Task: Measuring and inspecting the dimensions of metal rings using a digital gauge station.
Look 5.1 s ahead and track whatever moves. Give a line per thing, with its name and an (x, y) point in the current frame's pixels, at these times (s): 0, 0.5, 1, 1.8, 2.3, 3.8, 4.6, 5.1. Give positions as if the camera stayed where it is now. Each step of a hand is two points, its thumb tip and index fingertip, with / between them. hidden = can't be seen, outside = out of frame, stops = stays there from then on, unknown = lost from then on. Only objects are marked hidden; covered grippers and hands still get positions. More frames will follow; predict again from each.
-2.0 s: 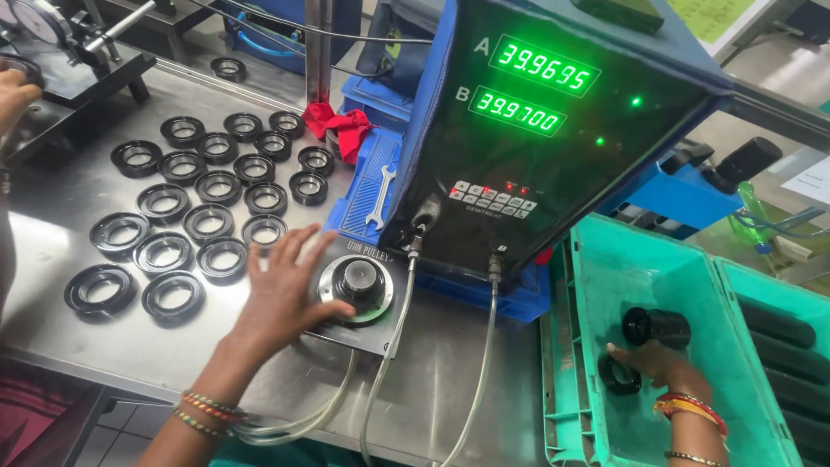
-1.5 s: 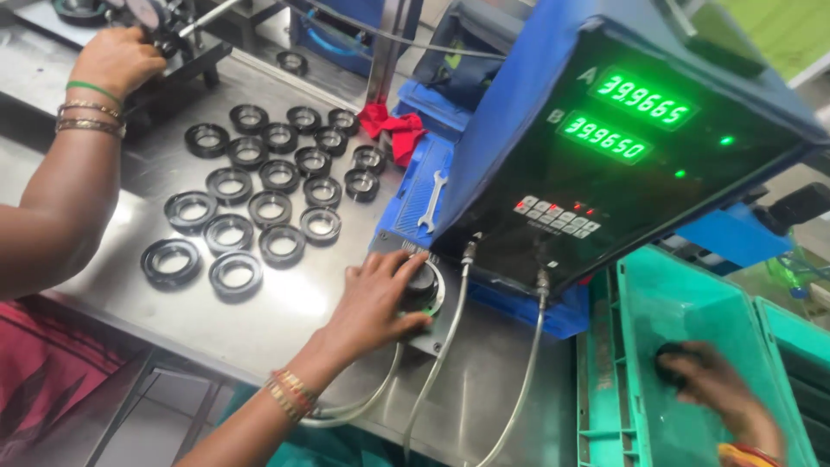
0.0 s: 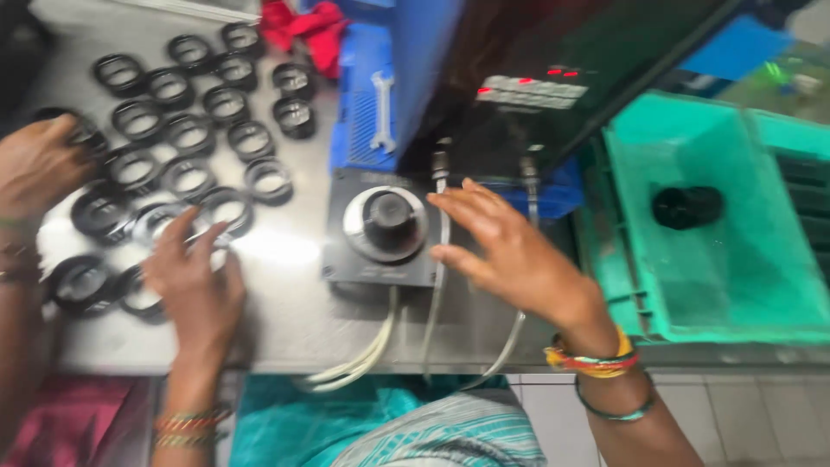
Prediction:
black metal ring: (392, 219) (392, 219) (375, 214) (379, 226) (281, 225) (285, 193) hidden hidden
black metal ring: hidden hidden (677, 209) (724, 146) (392, 250) (408, 229) (278, 227) (163, 152)
black metal ring: hidden hidden hidden hidden hidden (652, 257) (398, 225) (376, 226)
left hand: (232, 259)/(224, 229) (225, 246)/(223, 220) (407, 229)/(364, 172) (413, 247)/(385, 172) (331, 238)/(275, 172) (435, 254)/(404, 181) (316, 243)/(283, 188) (256, 217)/(251, 184)
right hand: (442, 256)/(444, 191) (666, 181)/(694, 157) (669, 192)/(672, 192) (743, 161)/(765, 127) (404, 260)/(410, 210) (654, 252)/(672, 230) (397, 257)/(380, 226) (571, 230)/(569, 217)

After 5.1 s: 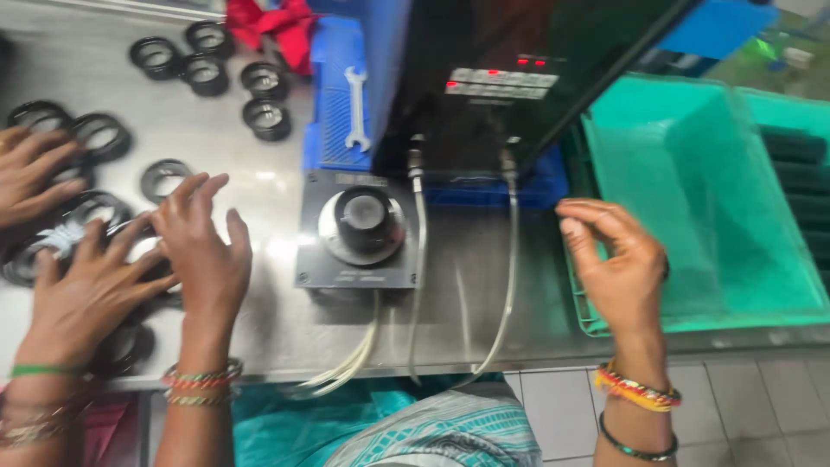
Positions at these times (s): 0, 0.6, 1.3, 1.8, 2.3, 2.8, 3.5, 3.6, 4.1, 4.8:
black metal ring: (363, 222) (374, 204) (374, 196) (378, 205) (311, 187) (206, 148) stops
black metal ring: hidden (632, 237) (677, 197) (678, 207) (422, 221) (367, 225) (363, 201) (363, 201) (367, 200) (315, 135)
left hand: (236, 217)/(228, 182) (401, 210)/(383, 165) (324, 211)/(288, 152) (406, 229)/(369, 160) (358, 219)/(310, 139) (230, 211)/(188, 164) (276, 195)/(226, 140) (230, 173)/(188, 139) (357, 201)/(345, 167) (360, 163)/(309, 77)
right hand: (563, 225)/(561, 211) (623, 253)/(633, 213) (655, 207)/(685, 187) (688, 213)/(705, 175) (401, 251)/(429, 183) (370, 261)/(371, 191) (594, 232)/(599, 231) (584, 229)/(589, 220) (585, 224)/(591, 215) (440, 227)/(440, 142)

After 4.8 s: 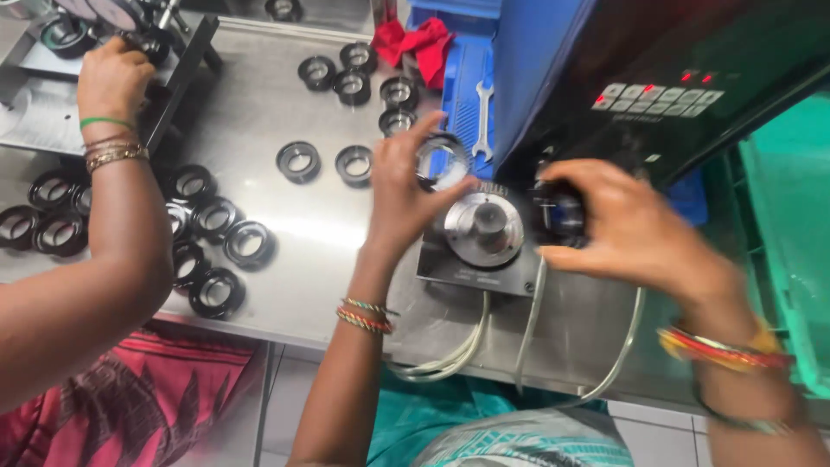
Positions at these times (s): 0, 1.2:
black metal ring: (441, 162) (377, 131)
black metal ring: (560, 214) (496, 234)
green plastic crate: (788, 246) (759, 248)
left hand: (475, 188)/(442, 117) (531, 260)/(493, 197)
right hand: (545, 250)/(551, 173) (770, 311)/(763, 330)

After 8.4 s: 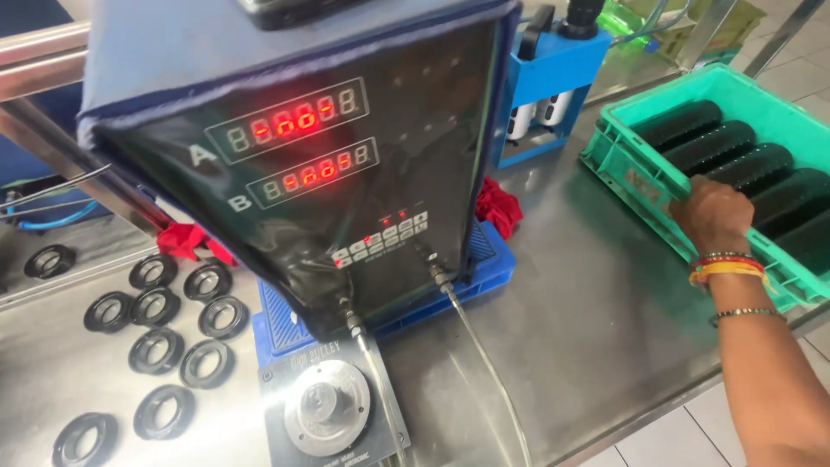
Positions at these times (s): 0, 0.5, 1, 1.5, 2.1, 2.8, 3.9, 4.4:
green crate of stacked rings: (726, 175) (648, 196) (554, 341) stops
red cloth: (497, 208) (497, 208) (521, 235) (559, 279) (330, 446) (373, 428) (361, 462) (280, 389)
right hand: (675, 198)/(697, 195) (585, 215)/(607, 204) (504, 188)/(490, 172) (542, 263)/(544, 239) (343, 403)/(325, 368) (344, 444)/(341, 395) outside outside/(261, 410)

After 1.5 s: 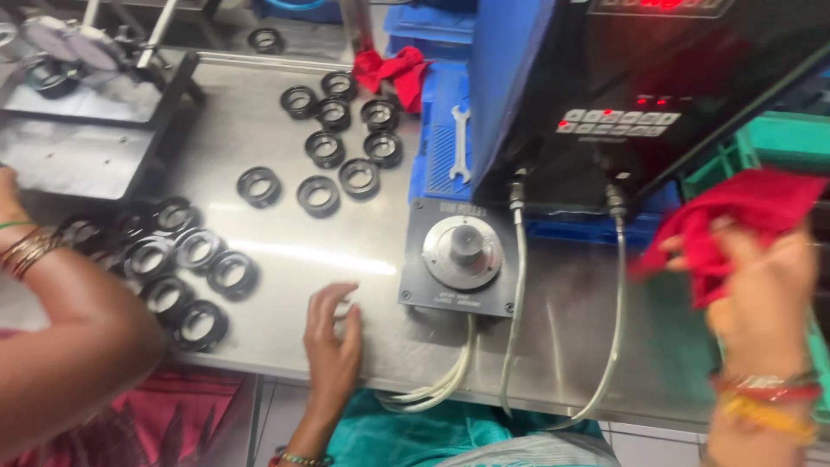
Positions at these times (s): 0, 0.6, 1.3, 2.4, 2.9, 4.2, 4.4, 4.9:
red cloth: (733, 227) (475, 266) (477, 289) (460, 308) (416, 227) (485, 278) (483, 245) (482, 236)
left hand: (360, 308)/(359, 287) (509, 354)/(500, 283) (383, 317)/(382, 293) (352, 327)/(356, 314) (349, 323)/(357, 309) (373, 331)/(381, 320) stops
right hand: (709, 216)/(724, 195) (501, 239)/(486, 213) (445, 293)/(465, 252) (449, 354)/(438, 316) (375, 270)/(397, 236) (400, 254)/(407, 237) (405, 258)/(421, 245) (409, 258)/(428, 231)

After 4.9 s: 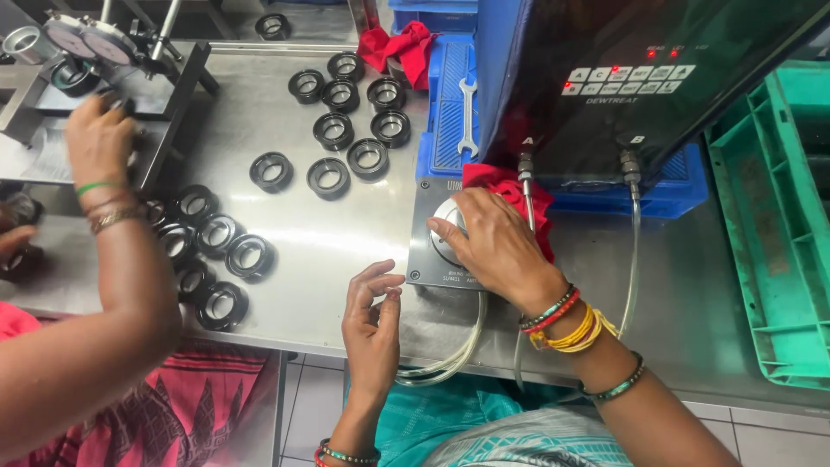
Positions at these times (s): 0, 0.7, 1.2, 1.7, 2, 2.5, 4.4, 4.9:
red cloth: (511, 201) (530, 208) (509, 287) (513, 295) (524, 277) (377, 176) (420, 48) (420, 48)
left hand: (395, 291)/(403, 282) (394, 293)/(402, 285) (393, 299)/(401, 286) (444, 333)/(422, 286) (470, 327)/(450, 273) (379, 154)/(399, 172) (396, 270)/(399, 251) (424, 288)/(404, 257)
right hand: (435, 222)/(455, 195) (452, 223)/(488, 180) (440, 299)/(425, 240) (441, 303)/(416, 276) (539, 270)/(540, 243) (469, 395)/(450, 379) unknown

